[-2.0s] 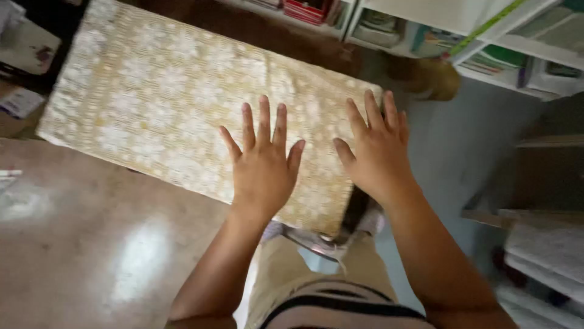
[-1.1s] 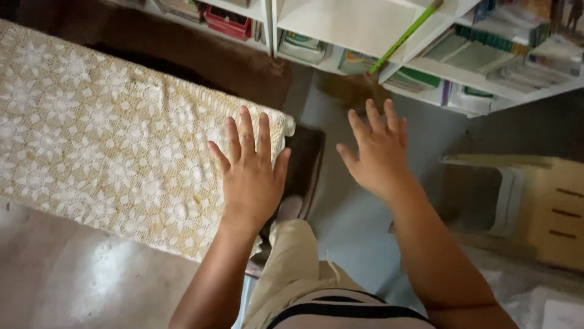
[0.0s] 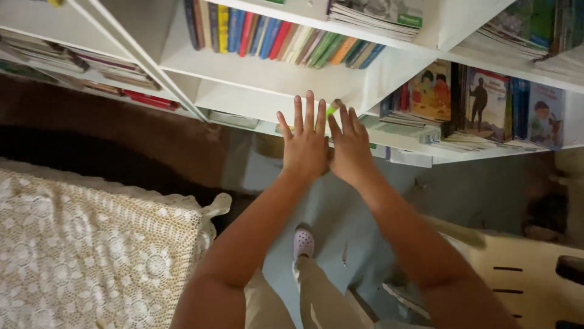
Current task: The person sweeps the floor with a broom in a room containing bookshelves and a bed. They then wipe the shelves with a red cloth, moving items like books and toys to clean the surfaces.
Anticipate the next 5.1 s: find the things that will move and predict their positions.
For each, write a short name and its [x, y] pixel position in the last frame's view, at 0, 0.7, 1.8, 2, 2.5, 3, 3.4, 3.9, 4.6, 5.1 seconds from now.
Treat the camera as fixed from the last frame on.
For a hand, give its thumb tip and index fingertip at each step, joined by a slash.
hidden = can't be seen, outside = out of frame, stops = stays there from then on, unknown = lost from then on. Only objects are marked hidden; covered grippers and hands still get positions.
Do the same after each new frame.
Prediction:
broom with green handle: [327, 113] [311, 140] [323, 175] [323, 170] [287, 160] [294, 175] [233, 179] [280, 174] [240, 162] [164, 148]
left hand: [326, 140]/[323, 102] [308, 136]/[298, 102] [321, 149]/[313, 121] [317, 146]/[313, 121] [263, 141]/[267, 117] [223, 132]/[222, 105] [192, 135]/[192, 108] [190, 134]/[188, 110] [187, 137]/[179, 112] [177, 148]/[170, 125]
right hand: [332, 152]/[331, 116] [333, 131]/[334, 130] [351, 201]/[351, 192] [355, 208]/[357, 196] [278, 167]/[275, 169] [288, 217]/[297, 218] [213, 181]/[217, 174] [267, 212]/[270, 207] [245, 197]/[245, 193] [197, 180]/[198, 169]

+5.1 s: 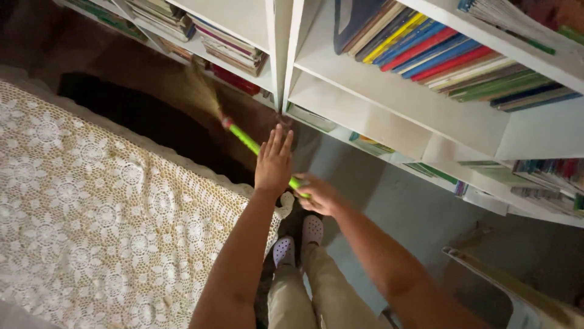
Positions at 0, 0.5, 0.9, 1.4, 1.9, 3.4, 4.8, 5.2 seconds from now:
broom with green handle: [241, 135] [350, 210] [270, 157] [305, 200] [328, 185] [271, 143] [219, 102] [142, 72]
left hand: [289, 155]/[292, 131] [313, 174]/[324, 149] [311, 181]/[324, 157] [304, 173]/[310, 148] [293, 162]/[302, 138] [197, 134]/[178, 111] [165, 82]/[127, 66] [161, 92]/[130, 75]
right hand: [298, 191]/[295, 177] [350, 237]/[347, 233] [328, 230]/[325, 215] [326, 231]/[324, 223] [355, 236]/[358, 239] [295, 149]/[294, 145] [259, 108]/[256, 104] [211, 96]/[205, 90]

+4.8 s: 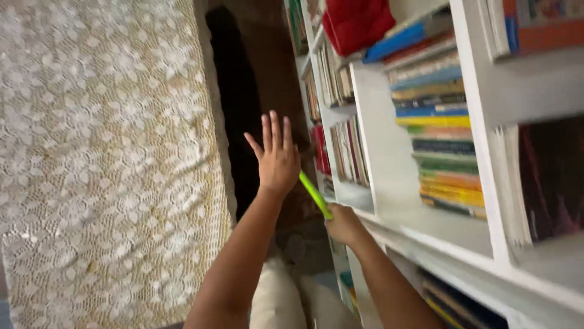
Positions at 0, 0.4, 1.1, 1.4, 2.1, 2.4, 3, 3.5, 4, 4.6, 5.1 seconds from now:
broom with green handle: [305, 180] [283, 105] [266, 56] [268, 119] [275, 81] [282, 130] [278, 80] [263, 19] [261, 25] [270, 44] outside
left hand: [295, 149]/[287, 118] [281, 138]/[278, 108] [260, 122]/[256, 97] [255, 118]/[252, 87] [258, 106]/[259, 79] [257, 102]/[258, 69] [259, 70]/[267, 27] [252, 57]/[259, 18] [243, 40]/[251, 1] [251, 17]/outside outside
right hand: [326, 220]/[325, 210] [306, 174]/[306, 163] [293, 130]/[296, 119] [319, 175]/[315, 162] [315, 140]/[314, 128] [320, 141]/[316, 146] [312, 117]/[313, 109] [290, 83]/[293, 75] [277, 60]/[279, 56] [279, 52]/[282, 52] outside

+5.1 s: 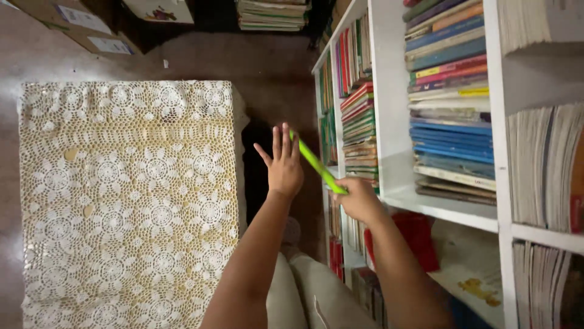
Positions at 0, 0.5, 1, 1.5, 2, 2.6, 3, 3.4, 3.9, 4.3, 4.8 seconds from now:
broom with green handle: [303, 149] [290, 93] [289, 120] [315, 103] [285, 71] [284, 66] [300, 68] [312, 65] [313, 70] [306, 117] [312, 70]
left hand: [294, 164]/[297, 134] [286, 138]/[288, 106] [281, 120]/[286, 98] [281, 103]/[287, 80] [283, 95]/[286, 74] [283, 103]/[285, 84] [286, 89]/[290, 66] [290, 79]/[294, 56] [297, 72]/[297, 43] [312, 45]/[314, 10] [308, 56]/[305, 18]
right hand: [334, 199]/[334, 185] [331, 167]/[336, 154] [299, 144]/[299, 141] [317, 148]/[325, 144] [316, 147]/[317, 130] [334, 134]/[332, 120] [326, 119]/[327, 107] [326, 121]/[330, 111] [320, 134]/[333, 113] [299, 121]/[312, 105] [311, 128]/[318, 116]

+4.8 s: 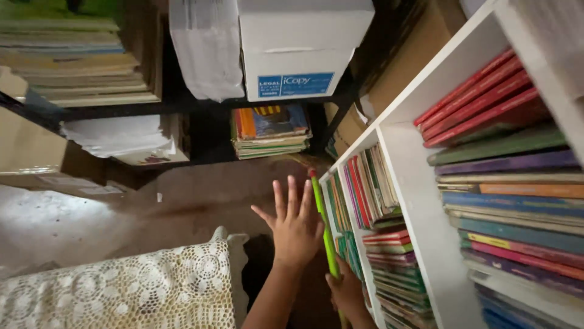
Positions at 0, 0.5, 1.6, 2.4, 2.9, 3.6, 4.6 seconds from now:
broom with green handle: [319, 201] [304, 204] [293, 180] [228, 203] [216, 192] [201, 189] [188, 194]
left hand: [318, 219]/[310, 183] [277, 219]/[277, 189] [293, 212]/[296, 176] [254, 225]/[248, 198] [195, 245]/[187, 201] [205, 214]/[186, 174] [151, 205]/[109, 172]
right hand: [329, 276]/[335, 255] [318, 281]/[323, 263] [307, 204]/[297, 203] [258, 223]/[258, 216] [237, 233]/[240, 218] [225, 185]/[222, 174] [202, 209]/[196, 207]

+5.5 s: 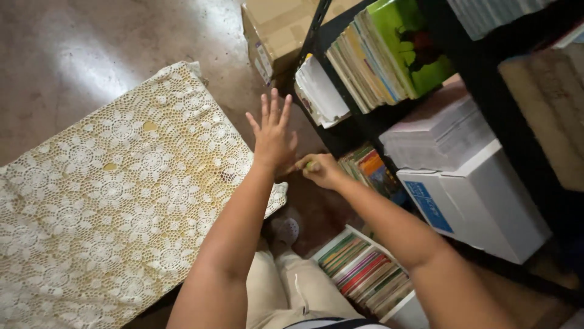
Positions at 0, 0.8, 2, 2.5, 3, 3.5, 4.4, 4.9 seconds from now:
broom with green handle: [308, 165] [297, 144] [268, 98] [302, 126] [260, 102] [260, 93] [240, 50] [243, 45]
left hand: [292, 136]/[290, 96] [278, 130]/[273, 97] [249, 85]/[244, 55] [261, 86]/[255, 58] [244, 109]/[232, 71] [244, 89]/[237, 49] [231, 72]/[220, 26] [233, 67]/[222, 23]
right hand: [300, 171]/[297, 167] [312, 157]/[310, 155] [280, 106]/[276, 102] [317, 134]/[310, 129] [296, 133]/[290, 130] [277, 108]/[269, 104] [260, 53]/[258, 50] [282, 43]/[280, 43]

